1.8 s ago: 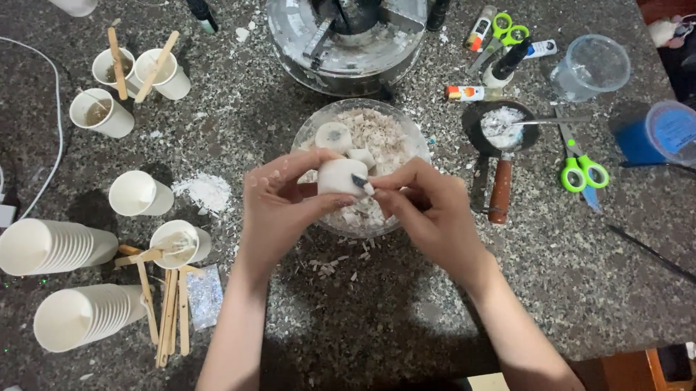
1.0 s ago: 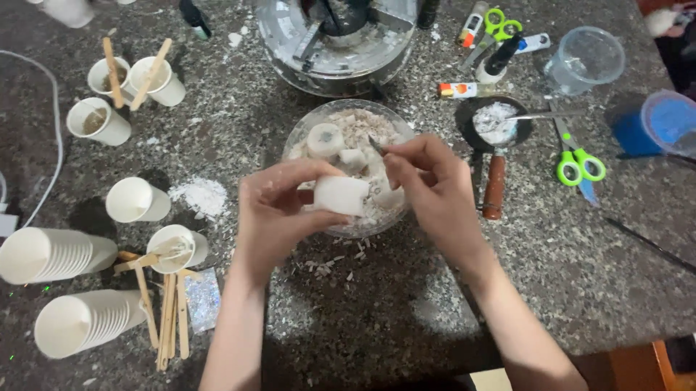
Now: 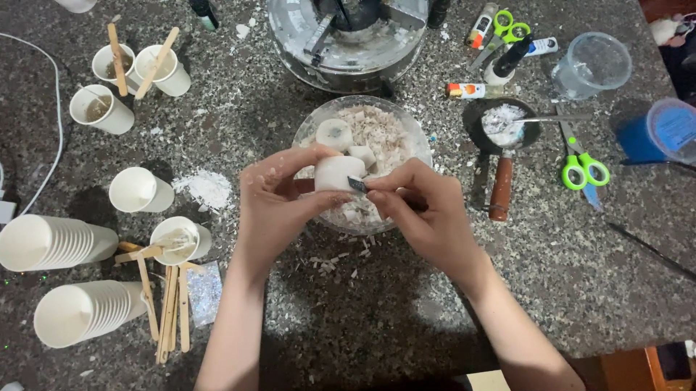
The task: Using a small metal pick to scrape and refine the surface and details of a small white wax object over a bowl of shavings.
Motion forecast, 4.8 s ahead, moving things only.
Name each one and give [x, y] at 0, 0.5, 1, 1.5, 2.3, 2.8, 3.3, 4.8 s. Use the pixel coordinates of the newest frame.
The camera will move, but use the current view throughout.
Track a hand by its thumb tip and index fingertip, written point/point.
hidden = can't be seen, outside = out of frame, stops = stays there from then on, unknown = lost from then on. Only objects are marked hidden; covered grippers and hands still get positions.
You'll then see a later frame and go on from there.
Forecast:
small metal blade: [358, 185] [361, 177] [352, 197] [352, 199] [353, 193] [355, 187] [358, 182] [354, 196]
right hand: [375, 192]/[369, 187] [378, 185]/[372, 180] [366, 201]/[362, 196] [367, 205]/[364, 198] [369, 198]/[363, 193] [372, 193]/[364, 190] [375, 189]/[369, 186] [366, 203]/[365, 198]

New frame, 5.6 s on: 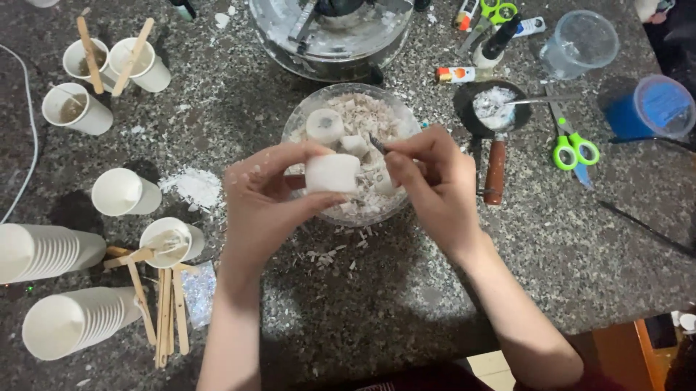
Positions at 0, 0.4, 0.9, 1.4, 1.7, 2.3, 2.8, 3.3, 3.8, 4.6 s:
white wax block: [332, 174] [328, 167] [330, 171] [332, 171] [332, 173] [330, 175] [321, 157] [339, 154] [343, 156] [343, 159]
small metal blade: [378, 144] [352, 191] [352, 177] [354, 171] [355, 171] [355, 167] [347, 178] [355, 172] [360, 175] [366, 162]
left hand: [357, 208]/[332, 155] [350, 197]/[324, 147] [359, 199]/[336, 149] [354, 200]/[331, 148] [356, 201]/[333, 149] [349, 199]/[330, 152] [344, 196]/[333, 126] [349, 182]/[335, 132] [352, 181]/[342, 135] [351, 184]/[337, 132]
right hand: [395, 155]/[389, 148] [364, 196]/[363, 191] [368, 183]/[364, 178] [370, 178]/[365, 173] [372, 177]/[366, 172] [371, 174]/[365, 168] [362, 186]/[358, 181] [369, 179]/[368, 175] [375, 178]/[372, 178] [382, 169]/[376, 167]

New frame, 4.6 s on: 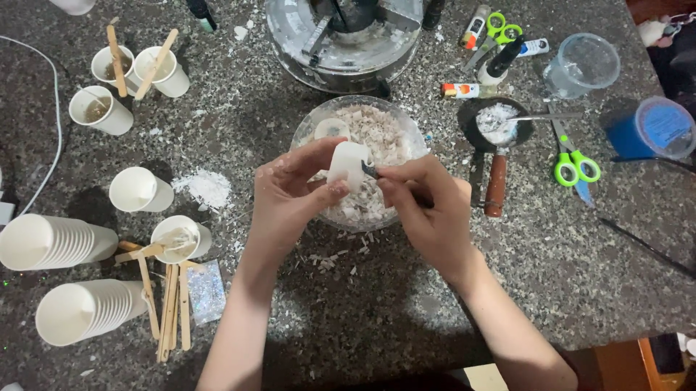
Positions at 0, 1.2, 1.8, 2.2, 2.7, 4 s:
white wax block: [348, 165] [343, 160] [347, 162] [335, 156] [341, 162] [366, 191]
small metal blade: [370, 169] [364, 166] [366, 171] [359, 179] [361, 176] [404, 132]
left hand: [355, 189]/[343, 139] [354, 187]/[336, 136] [356, 189]/[340, 138] [344, 179]/[329, 134] [352, 188]/[338, 138] [377, 223]/[361, 161]
right hand: [384, 177]/[379, 174] [379, 173]/[373, 170] [380, 177]/[372, 174] [375, 185]/[370, 182] [375, 180]/[371, 177] [421, 142]/[418, 140]

